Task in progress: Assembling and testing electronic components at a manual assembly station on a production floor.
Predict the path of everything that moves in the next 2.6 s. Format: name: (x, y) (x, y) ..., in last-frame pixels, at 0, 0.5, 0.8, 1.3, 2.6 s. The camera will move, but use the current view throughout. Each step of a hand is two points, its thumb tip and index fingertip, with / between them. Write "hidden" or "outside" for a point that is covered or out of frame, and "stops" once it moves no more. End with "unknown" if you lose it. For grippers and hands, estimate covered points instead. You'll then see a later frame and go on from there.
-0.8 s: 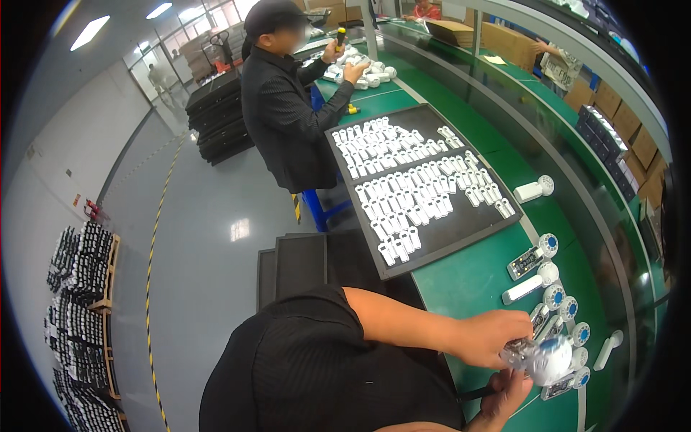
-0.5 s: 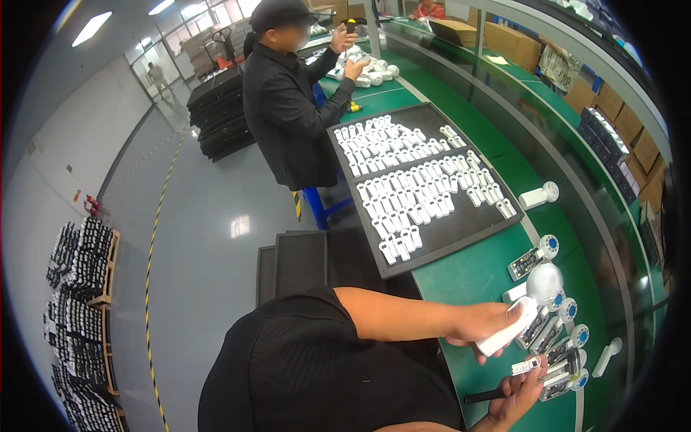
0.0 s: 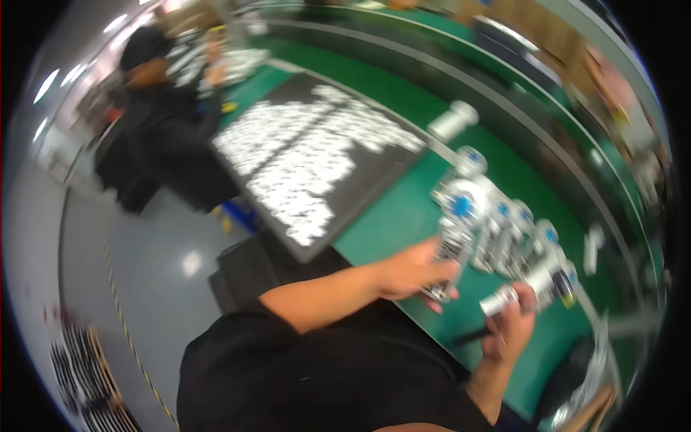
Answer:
white handheld fan with blue center: (455, 235) (479, 261) (479, 265) (477, 251) (466, 253)
small mallet with yellow tip and black handle: (537, 300) (509, 294) (505, 296) (489, 314) (502, 319)
small white plastic clip plate: (498, 301) (469, 293) (469, 292) (463, 279) (453, 278)
left hand: (455, 275)/(463, 252) (461, 309)/(474, 257) (462, 308)/(475, 259) (458, 295)/(474, 255) (443, 297)/(467, 255)
right hand: (511, 298)/(514, 284) (469, 298)/(478, 287) (470, 295)/(481, 285) (501, 332)/(504, 315) (500, 326)/(503, 308)

